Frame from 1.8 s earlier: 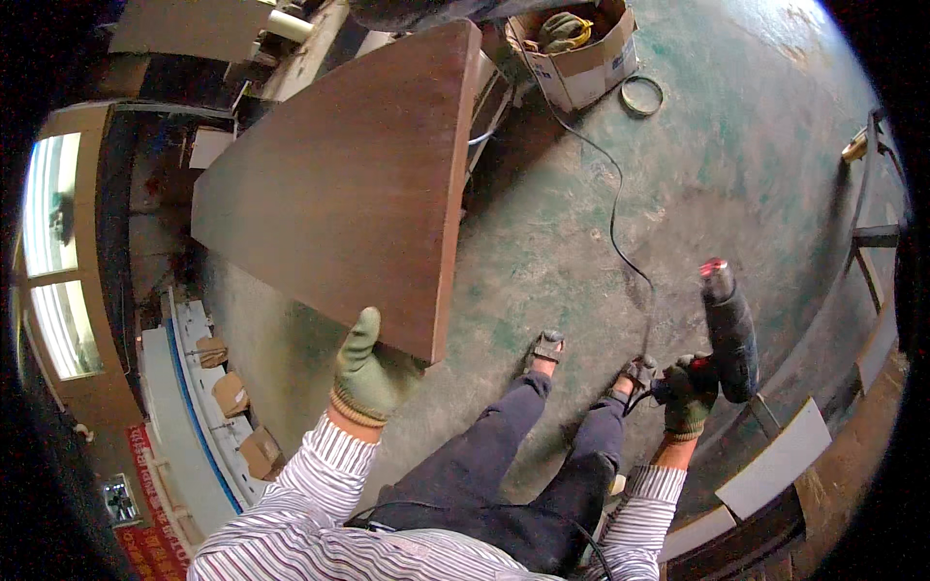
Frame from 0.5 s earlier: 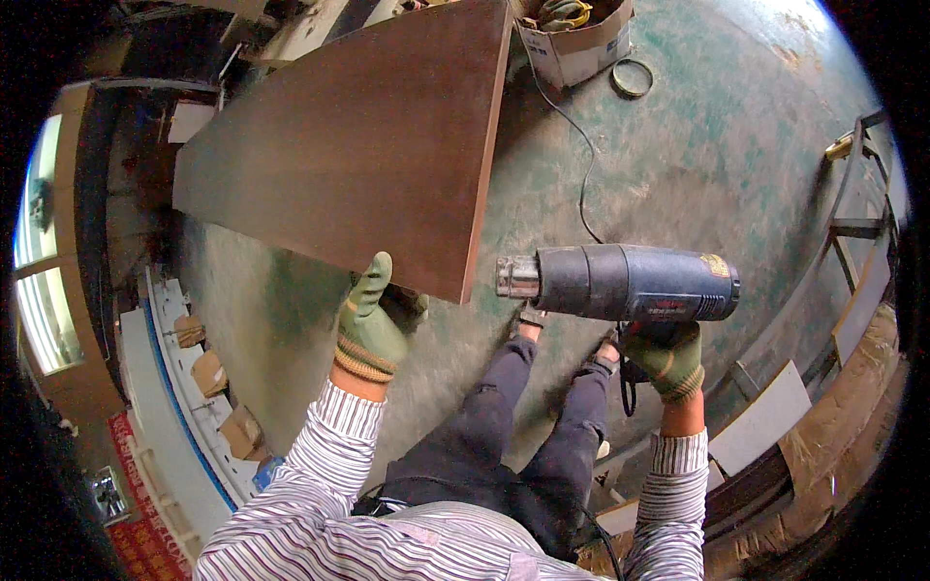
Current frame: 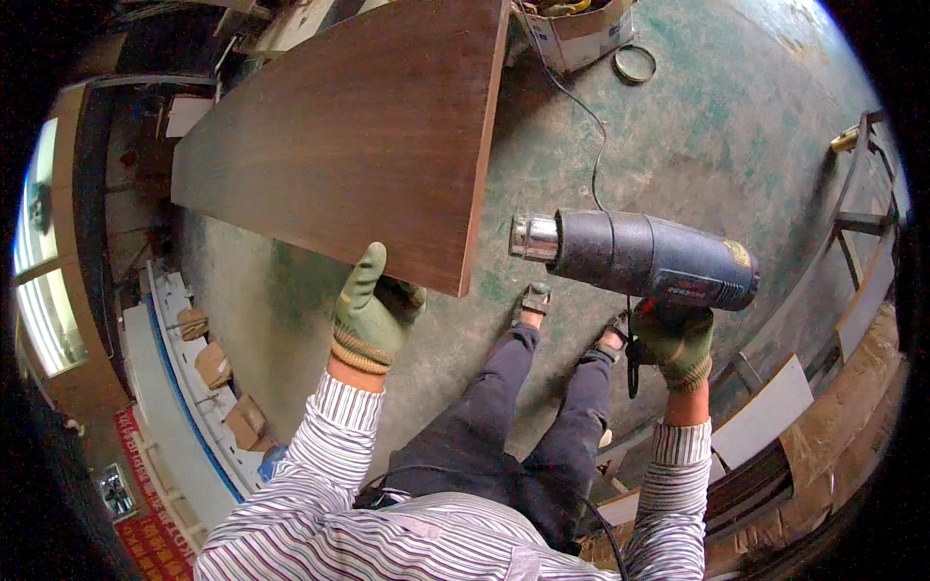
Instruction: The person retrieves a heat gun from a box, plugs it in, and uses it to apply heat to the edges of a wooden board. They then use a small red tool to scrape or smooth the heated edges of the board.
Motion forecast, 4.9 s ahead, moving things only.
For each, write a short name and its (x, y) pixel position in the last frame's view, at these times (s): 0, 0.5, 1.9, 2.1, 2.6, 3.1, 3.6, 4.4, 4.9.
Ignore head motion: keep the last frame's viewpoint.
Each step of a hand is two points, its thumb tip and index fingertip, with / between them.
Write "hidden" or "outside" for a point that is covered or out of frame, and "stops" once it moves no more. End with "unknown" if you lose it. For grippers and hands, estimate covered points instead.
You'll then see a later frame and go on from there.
dark blue heat gun: (645, 260) (643, 269) (640, 266) (624, 286) (632, 278) (629, 290) (629, 280) (630, 281) (639, 262)
left hand: (376, 246)/(397, 244) (374, 243)/(395, 237) (354, 243)/(395, 240) (350, 242)/(395, 240) (353, 247)/(396, 240) (352, 242)/(391, 238) (350, 243)/(387, 243) (353, 240)/(386, 234) (350, 240)/(383, 228)

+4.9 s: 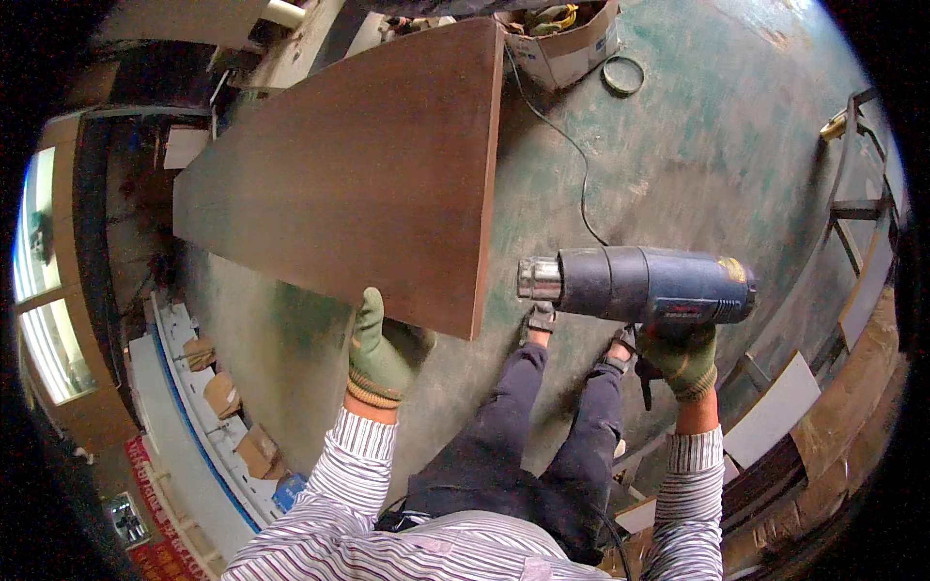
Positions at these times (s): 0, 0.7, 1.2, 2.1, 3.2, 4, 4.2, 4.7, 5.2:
dark blue heat gun: (645, 286) (642, 298) (635, 300) (702, 288) (689, 297) stops
left hand: (371, 289)/(400, 273) (373, 292)/(405, 277) (371, 292)/(403, 280) (393, 300)/(405, 280) (515, 296)/(548, 280) (516, 298)/(544, 278) (513, 294)/(545, 281) (516, 297)/(544, 280) (508, 291)/(544, 284)
right hand: (640, 345)/(641, 320) (631, 362)/(644, 315) (630, 350)/(641, 318) (697, 281)/(687, 281) (539, 337)/(593, 301) (541, 326)/(583, 299) (542, 326)/(582, 300) (537, 326)/(581, 298) (526, 328)/(591, 290)

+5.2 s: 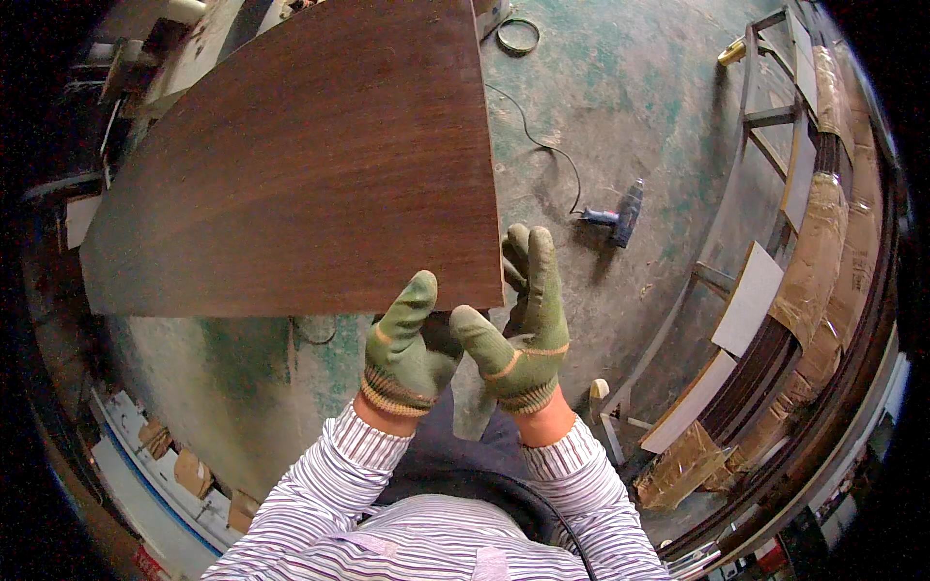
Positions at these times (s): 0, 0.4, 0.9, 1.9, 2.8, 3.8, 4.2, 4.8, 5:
left hand: (418, 274)/(460, 252) (413, 273)/(451, 254) (412, 273)/(443, 281) (410, 265)/(439, 259) (411, 266)/(436, 242) (398, 247)/(426, 226) (402, 248)/(427, 220) (370, 251)/(411, 221) (367, 251)/(406, 218)
right hand: (457, 313)/(523, 236) (451, 306)/(505, 231) (444, 309)/(508, 230) (440, 297)/(498, 219) (457, 299)/(487, 233) (462, 306)/(492, 225) (448, 300)/(482, 207) (486, 260)/(462, 229) (449, 247)/(428, 236)

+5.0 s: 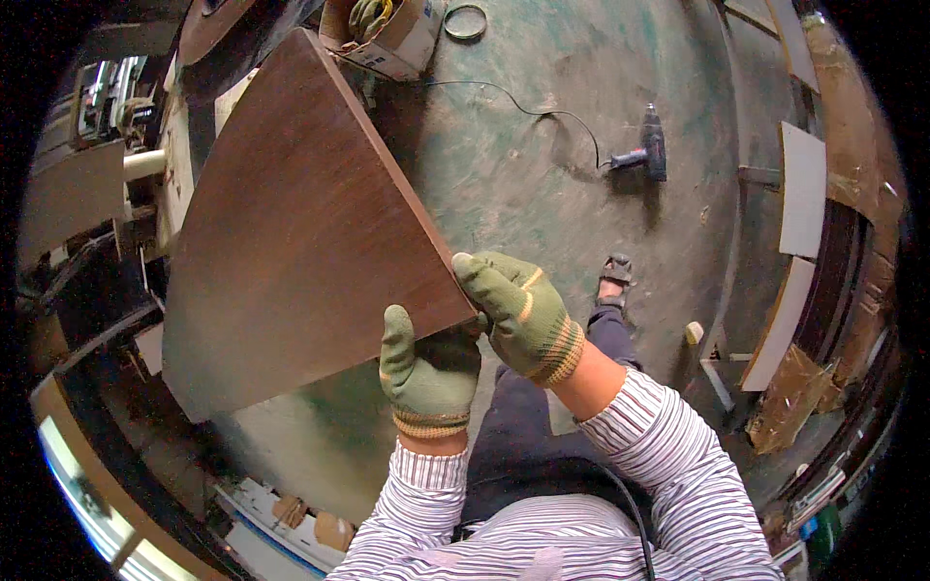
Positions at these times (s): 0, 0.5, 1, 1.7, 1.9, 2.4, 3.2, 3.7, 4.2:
left hand: (387, 313)/(416, 266) (397, 312)/(426, 265) (411, 301)/(430, 270) (455, 309)/(437, 280) (470, 308)/(441, 276) (481, 327)/(452, 291) (483, 323)/(455, 295) (407, 303)/(433, 265) (411, 320)/(407, 280)
right hand: (456, 282)/(438, 276) (466, 285)/(443, 265) (472, 288)/(441, 261) (460, 287)/(447, 263) (459, 279)/(449, 258) (490, 224)/(444, 240) (479, 208)/(416, 241) (480, 270)/(448, 254) (510, 318)/(509, 236)

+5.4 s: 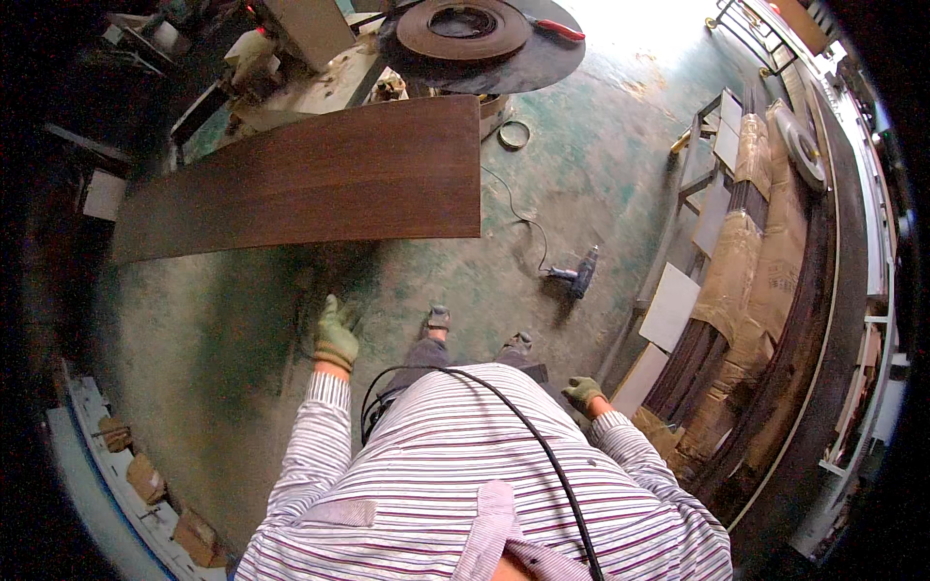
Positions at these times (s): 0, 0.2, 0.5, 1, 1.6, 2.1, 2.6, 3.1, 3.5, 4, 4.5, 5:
red-handled scraper: (557, 29) (557, 29) (557, 29) (557, 29) (557, 29) (547, 21) (578, 28) (567, 239) (545, 262) (520, 218) stops
left hand: (334, 297)/(345, 297) (313, 324)/(323, 326) (330, 315)/(331, 316) (357, 305)/(358, 303) (412, 276)/(421, 267) (464, 302)/(474, 287) (460, 275)/(464, 260) (447, 219)/(475, 219) (453, 222)/(481, 225) (449, 220)/(476, 223) (433, 217)/(471, 219) (429, 217)/(468, 219)
right hand: (561, 389)/(569, 379) (567, 377)/(574, 366) (560, 348)/(565, 335) (580, 374)/(585, 367) (592, 244)/(598, 237) (560, 31)/(572, 18) (584, 44)/(586, 42) (571, 257)/(568, 236) (542, 286)/(545, 263) (512, 224)/(506, 212) (513, 213)/(507, 205) (515, 227)/(506, 217)

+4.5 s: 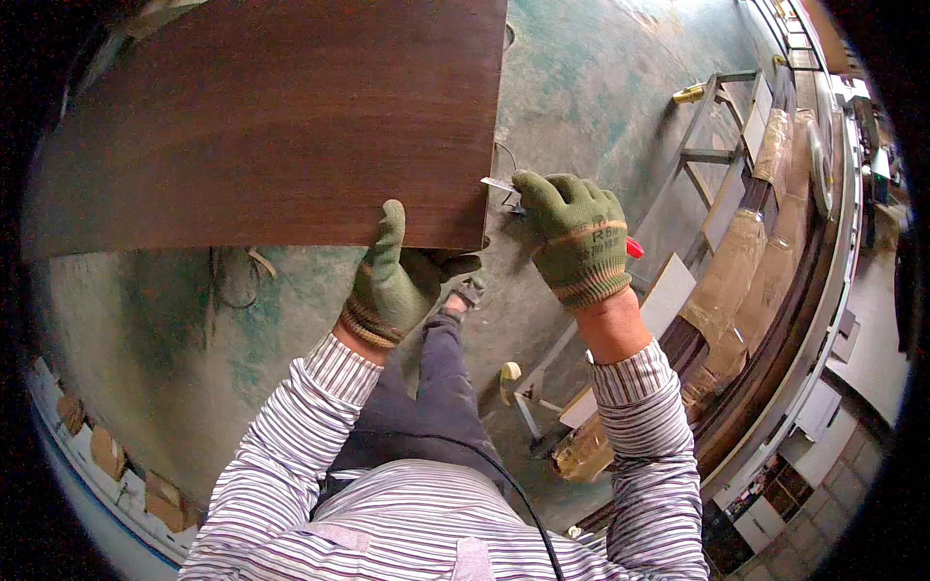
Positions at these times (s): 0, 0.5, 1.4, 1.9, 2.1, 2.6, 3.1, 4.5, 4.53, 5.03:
red-handled scraper: (559, 214) (560, 231) (537, 218) (536, 260) (535, 255) (511, 229) (491, 318) (518, 297) (516, 293) (504, 249)
left hand: (382, 199)/(449, 191) (375, 201)/(444, 193) (377, 202)/(440, 194) (380, 206)/(439, 208) (384, 205)/(440, 209) (393, 213)/(433, 206) (387, 210)/(438, 214) (412, 209)/(435, 185) (415, 207)/(435, 184) (425, 228)/(436, 210)
right hand: (529, 200)/(521, 183) (529, 227)/(517, 207) (515, 207)/(509, 185) (496, 277)/(487, 259) (486, 271)/(497, 237) (509, 168)/(493, 181) (456, 302)/(459, 280) (516, 286)/(530, 249) (506, 275)/(530, 232) (459, 228)/(509, 185)

